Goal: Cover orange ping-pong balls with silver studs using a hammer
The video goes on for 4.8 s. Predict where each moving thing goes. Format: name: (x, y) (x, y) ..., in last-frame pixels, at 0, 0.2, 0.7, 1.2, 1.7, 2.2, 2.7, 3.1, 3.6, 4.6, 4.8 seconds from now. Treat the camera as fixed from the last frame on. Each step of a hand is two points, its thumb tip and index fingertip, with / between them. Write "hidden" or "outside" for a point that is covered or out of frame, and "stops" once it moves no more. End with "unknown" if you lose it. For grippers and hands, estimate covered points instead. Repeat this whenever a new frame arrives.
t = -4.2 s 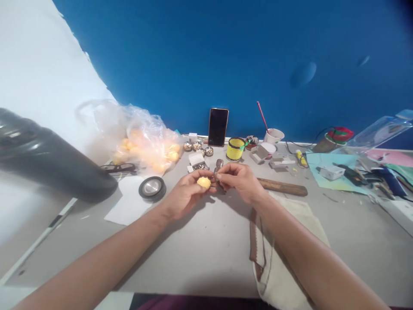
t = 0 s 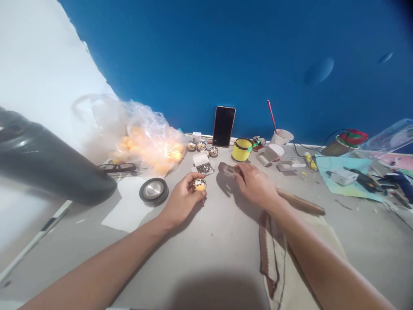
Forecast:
orange ping-pong ball with silver studs: (199, 185) (202, 186) (202, 188) (203, 188) (198, 183) (193, 181) (192, 182) (193, 181) (193, 182) (201, 182) (205, 185)
left hand: (207, 194)/(205, 178) (210, 193)/(207, 179) (210, 195)/(208, 184) (212, 196)/(207, 184) (206, 187)/(200, 180) (200, 188)/(198, 175) (201, 187)/(197, 176) (202, 187)/(198, 176) (203, 187)/(199, 176) (209, 189)/(207, 174) (213, 191)/(209, 176)
right hand: (234, 175)/(235, 173) (230, 175)/(234, 171) (225, 184)/(226, 179) (228, 180)/(228, 173) (239, 178)/(237, 177) (231, 180)/(230, 175) (203, 167)/(204, 164) (202, 166)/(203, 166) (205, 165)/(205, 168) (226, 174)/(224, 173) (228, 173)/(226, 174)

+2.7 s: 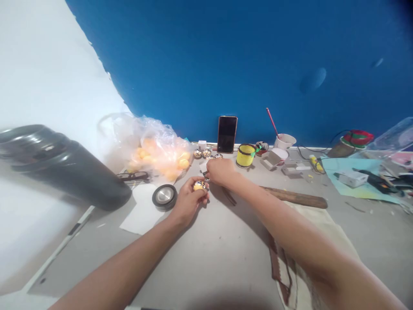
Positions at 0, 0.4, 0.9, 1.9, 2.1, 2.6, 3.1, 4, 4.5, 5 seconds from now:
orange ping-pong ball with silver studs: (199, 187) (200, 186) (201, 187) (208, 187) (212, 190) stops
left hand: (208, 192)/(204, 181) (209, 191)/(205, 181) (210, 192)/(206, 181) (216, 193)/(213, 179) (219, 195)/(215, 181) (219, 196)/(214, 181) (221, 195)/(213, 187) stops
right hand: (210, 172)/(210, 170) (209, 172)/(209, 172) (211, 171)/(212, 173) (231, 178)/(230, 178) (232, 177)/(231, 178) (224, 184)/(225, 187) (218, 190)/(220, 193) stops

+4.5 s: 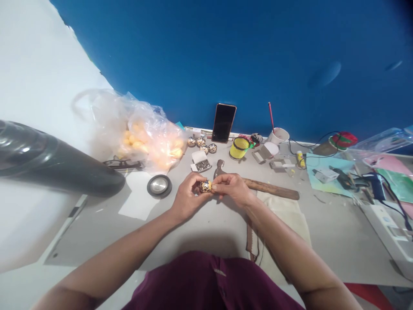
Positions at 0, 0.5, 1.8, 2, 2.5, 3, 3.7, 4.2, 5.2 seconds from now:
orange ping-pong ball with silver studs: (206, 187) (205, 186) (207, 184) (203, 185) (199, 179) (202, 182) stops
left hand: (213, 192)/(206, 184) (213, 191)/(205, 183) (212, 190)/(208, 179) (205, 185)/(206, 179) (207, 184)/(200, 172) (210, 187)/(203, 178) stops
right hand: (211, 188)/(212, 188) (209, 188)/(211, 188) (220, 176)/(222, 179) (225, 180)/(226, 172) (228, 174)/(230, 172) (221, 181)/(221, 173) (228, 178)/(227, 170) (228, 176)/(227, 173) (204, 160)/(204, 159)

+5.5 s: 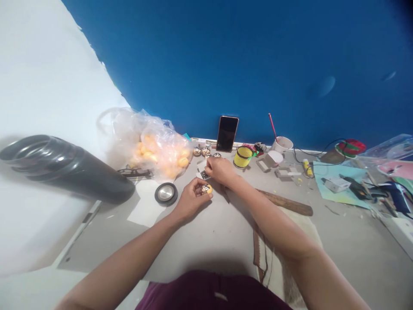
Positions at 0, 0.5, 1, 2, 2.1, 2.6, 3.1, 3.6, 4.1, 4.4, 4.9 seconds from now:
orange ping-pong ball with silver studs: (206, 190) (207, 190) (206, 188) (206, 202) (206, 202) (206, 203) (210, 200) (212, 195) stops
left hand: (214, 195)/(206, 187) (214, 194)/(206, 186) (213, 194)/(207, 182) (218, 201)/(218, 198) (220, 201)/(221, 198) (216, 192)/(213, 199) (213, 195)/(216, 195) (219, 202)/(214, 190) stops
right hand: (209, 167)/(208, 167) (209, 167)/(206, 168) (210, 172)/(213, 174) (227, 206)/(216, 185) (224, 207)/(214, 186) (216, 198)/(211, 191) (220, 193)/(219, 193) (221, 192)/(221, 191) (218, 198)/(218, 198) stops

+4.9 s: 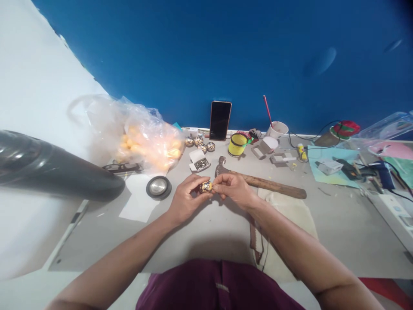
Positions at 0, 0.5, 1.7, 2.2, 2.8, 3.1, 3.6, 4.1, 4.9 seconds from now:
left hand: (213, 193)/(211, 181) (213, 193)/(209, 182) (209, 189)/(204, 181) (214, 193)/(208, 184) (216, 195)/(211, 183) (210, 187)/(209, 181) (210, 190)/(204, 175) (209, 189)/(205, 181) (210, 190)/(205, 180)
right hand: (211, 189)/(213, 188) (213, 189)/(213, 190) (211, 188)/(212, 187) (213, 185)/(216, 186) (210, 188)/(213, 186) (230, 169)/(230, 170) (231, 174)/(231, 172) (221, 179)/(227, 174) (221, 178)/(225, 174)

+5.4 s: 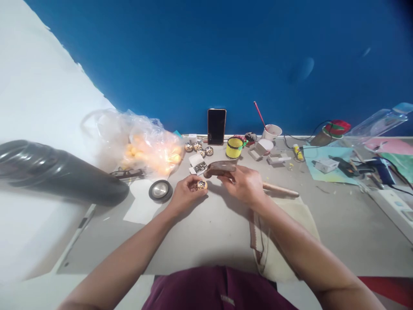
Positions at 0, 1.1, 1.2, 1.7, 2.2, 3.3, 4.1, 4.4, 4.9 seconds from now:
orange ping-pong ball with silver studs: (201, 185) (199, 181) (200, 179) (198, 183) (210, 200) (199, 182) (189, 185) (190, 189) (194, 189)
left hand: (209, 191)/(203, 183) (195, 178)/(203, 172) (201, 183)/(203, 172) (208, 188)/(198, 180) (217, 212)/(213, 197) (206, 186)/(203, 177) (201, 182)/(202, 179) (203, 185)/(203, 188) (203, 183)/(204, 190)
right hand: (221, 177)/(226, 174) (227, 177)/(225, 174) (227, 177)/(225, 174) (227, 177)/(226, 174) (227, 178)/(226, 172) (202, 163)/(202, 166) (204, 180)/(206, 184) (208, 185)/(208, 188) (209, 185)/(205, 188)

